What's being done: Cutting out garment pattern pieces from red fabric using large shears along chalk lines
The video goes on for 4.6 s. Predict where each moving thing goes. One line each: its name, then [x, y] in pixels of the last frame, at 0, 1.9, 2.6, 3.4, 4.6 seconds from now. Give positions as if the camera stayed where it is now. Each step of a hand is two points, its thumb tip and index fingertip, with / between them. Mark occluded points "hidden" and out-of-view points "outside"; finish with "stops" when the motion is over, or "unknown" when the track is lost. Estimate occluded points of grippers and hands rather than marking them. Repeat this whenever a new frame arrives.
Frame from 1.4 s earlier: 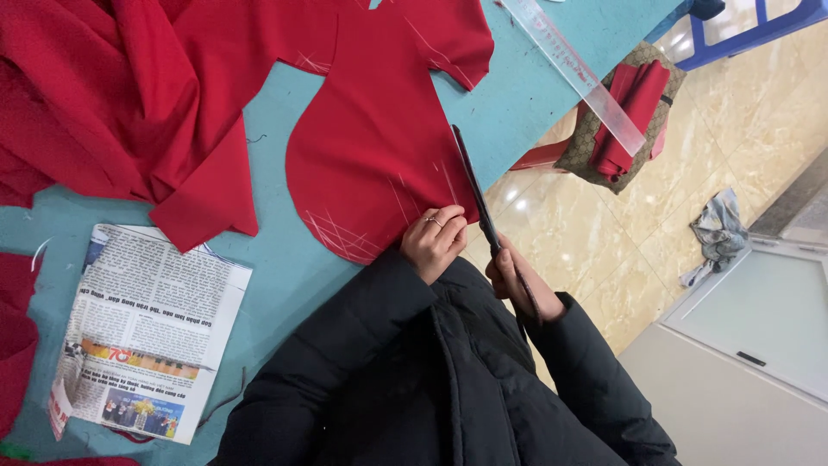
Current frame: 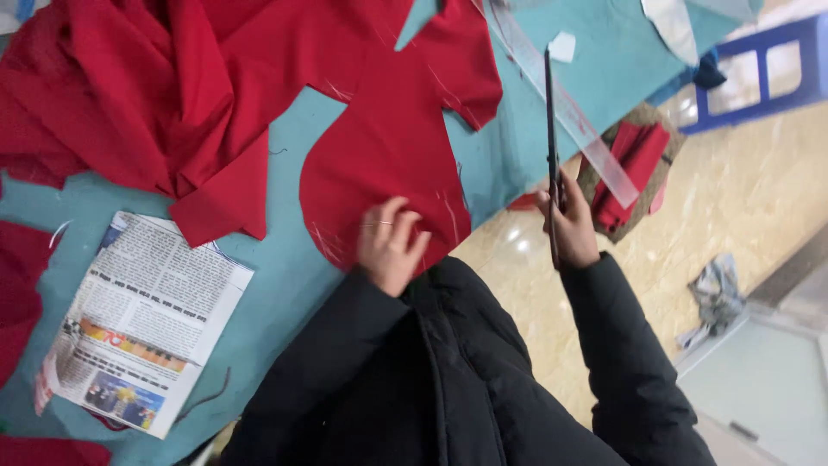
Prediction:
large black shears: [554, 162] outside stops
large red fabric piece: [278, 84] [206, 40] [240, 73] [263, 46] [350, 47]
left hand: [423, 232]/[414, 219] [272, 127]/[263, 127] [318, 61]/[294, 3] [264, 200]/[233, 205] [185, 332]/[178, 302]
right hand: [534, 191]/[549, 165] outside outside [370, 119]/[367, 76] unknown

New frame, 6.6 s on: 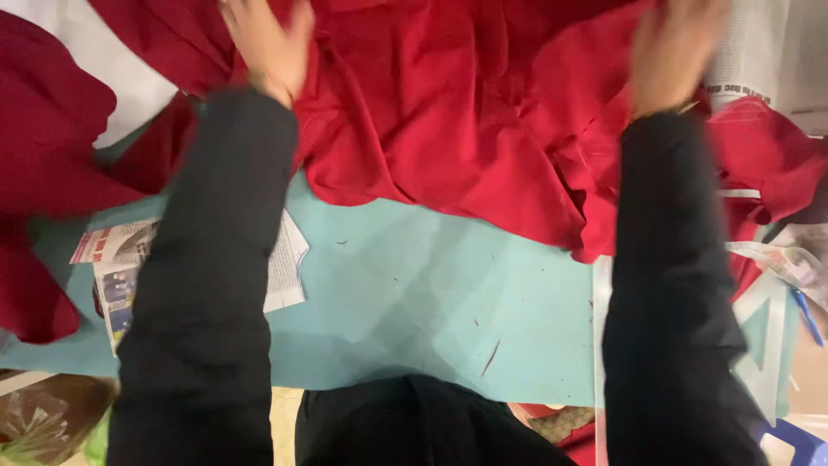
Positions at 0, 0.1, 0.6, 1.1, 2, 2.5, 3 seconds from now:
large red fabric piece: [453, 110] [452, 103] [445, 110] [442, 107] [431, 128] [434, 141] [469, 167]
folded newspaper: [129, 265] [129, 265] [139, 277] [118, 298] stops
left hand: [302, 2]/outside [339, 102]/[299, 62] [206, 239]/[170, 225] [265, 177]/[258, 177] [89, 224]/[130, 216] [205, 195]/[217, 203] [316, 226]/[277, 199]
right hand: [655, 10]/outside [582, 87]/[609, 47] [529, 247]/[558, 223] [686, 218]/[685, 212] [428, 253]/[441, 216] [671, 258]/[686, 257] [572, 277]/[600, 270]

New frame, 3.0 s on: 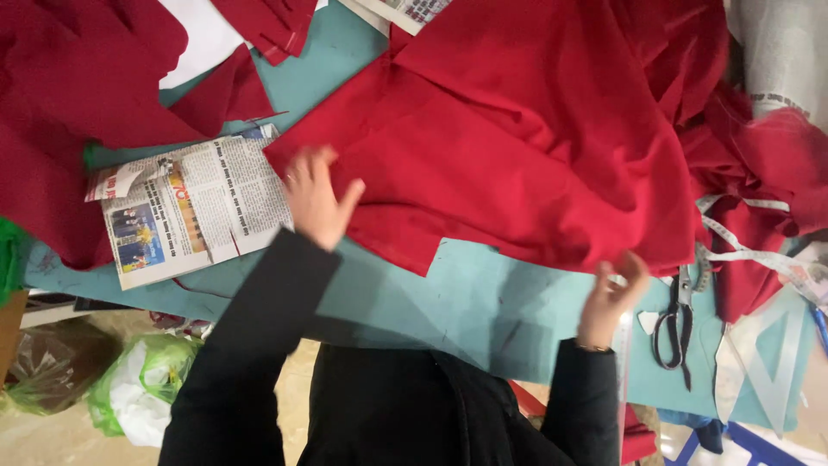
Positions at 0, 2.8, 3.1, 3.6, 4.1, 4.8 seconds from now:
large red fabric piece: [517, 142] [450, 175] [431, 217] [423, 247] [369, 193] [366, 211]
long clear ruler: [624, 356] [624, 356] [624, 356] [624, 356] [624, 356] [685, 397]
white tailor's chalk: [648, 321] [648, 321] [648, 321] [648, 321] [648, 321] [676, 324]
left hand: [363, 184]/[331, 152] [18, 131]/outside [84, 267]/[100, 233] [70, 294]/[70, 260] [99, 346]/[77, 320] [113, 332]/[97, 335]
right hand: [605, 261]/[634, 256] [814, 424]/outside [670, 456]/[687, 428] outside/[665, 445] [564, 355]/[593, 342] [663, 345]/[681, 341]

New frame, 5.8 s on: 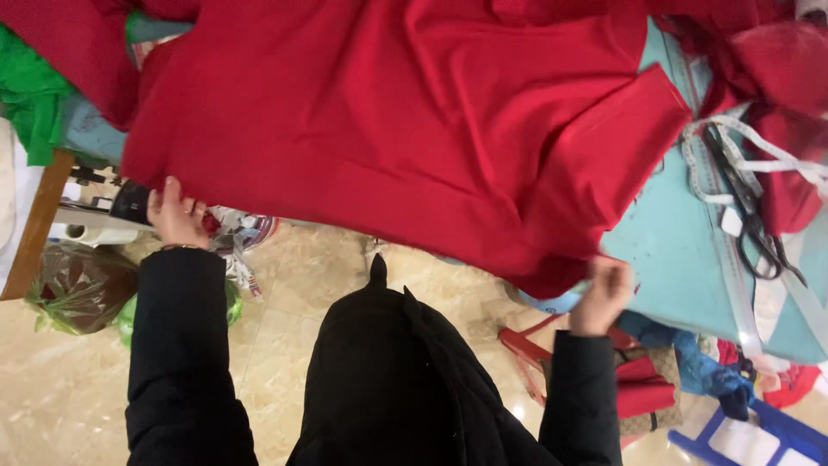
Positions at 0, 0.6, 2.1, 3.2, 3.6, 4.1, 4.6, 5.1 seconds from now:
large red fabric piece: [388, 123] [420, 201] [441, 70] [420, 91] [422, 105] [433, 108] [430, 114] [433, 138]
left hand: [172, 174]/[155, 188] [201, 290]/[196, 292] outside [388, 157]/[389, 131] [385, 186]/[391, 150] [317, 173]/[295, 141] [202, 182]/[197, 195] [207, 218]/[210, 229]
right hand: [596, 257]/[596, 259] [613, 409]/[589, 394] outside [572, 85]/[614, 69] [645, 76]/[682, 62] [658, 284]/[694, 299] [713, 293]/[724, 296] [718, 312]/[733, 312]

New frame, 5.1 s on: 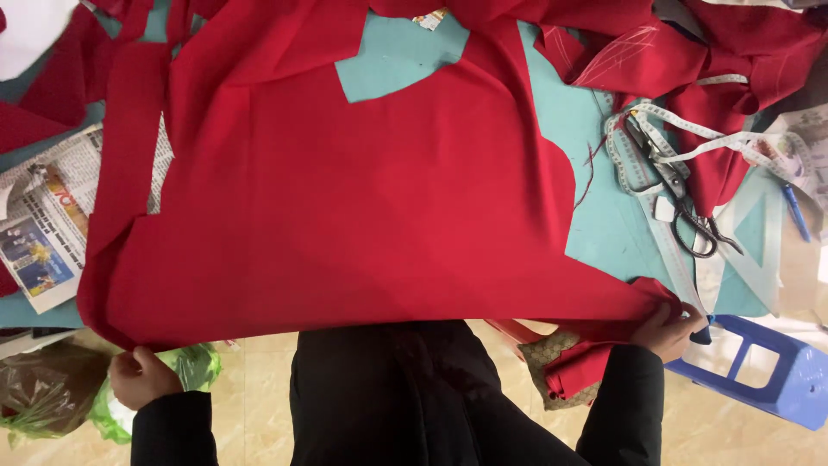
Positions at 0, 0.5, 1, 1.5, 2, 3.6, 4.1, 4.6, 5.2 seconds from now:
large red fabric piece: [356, 201] [366, 187] [390, 174] [401, 154] [395, 139] [389, 141] [378, 158] [370, 168] [329, 169]
left hand: [135, 351]/[143, 358] [332, 234]/[322, 209] [318, 93]/[307, 49] [335, 4]/outside [367, 2]/outside outside unknown
right hand: [670, 309]/[683, 309] [557, 106]/[558, 95] [577, 51]/[592, 37] outside [391, 16]/outside outside [732, 147]/[751, 121] [555, 128]/[565, 118] [563, 150]/[539, 135]

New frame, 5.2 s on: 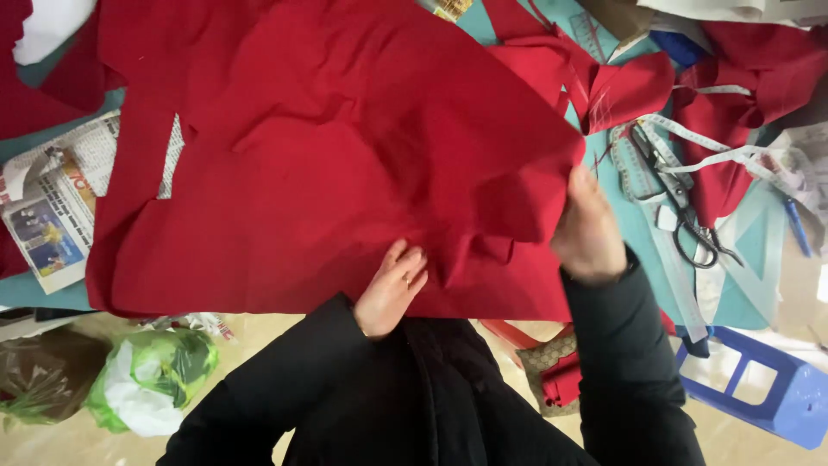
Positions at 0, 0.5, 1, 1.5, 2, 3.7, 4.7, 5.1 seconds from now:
large red fabric piece: [343, 175] [334, 175] [350, 167] [360, 162] [363, 167] stops
left hand: [419, 256]/[406, 246] [370, 241]/[391, 244] [226, 235]/[264, 215] [267, 118]/[285, 151] [337, 88]/[368, 81] [103, 137]/[149, 158] [234, 295]/[241, 292] [251, 271]/[255, 265]
right hand: [573, 166]/[549, 150] [600, 206]/[538, 188] [674, 130]/[623, 110] [661, 81]/[683, 56] [763, 4]/[738, 4] unknown

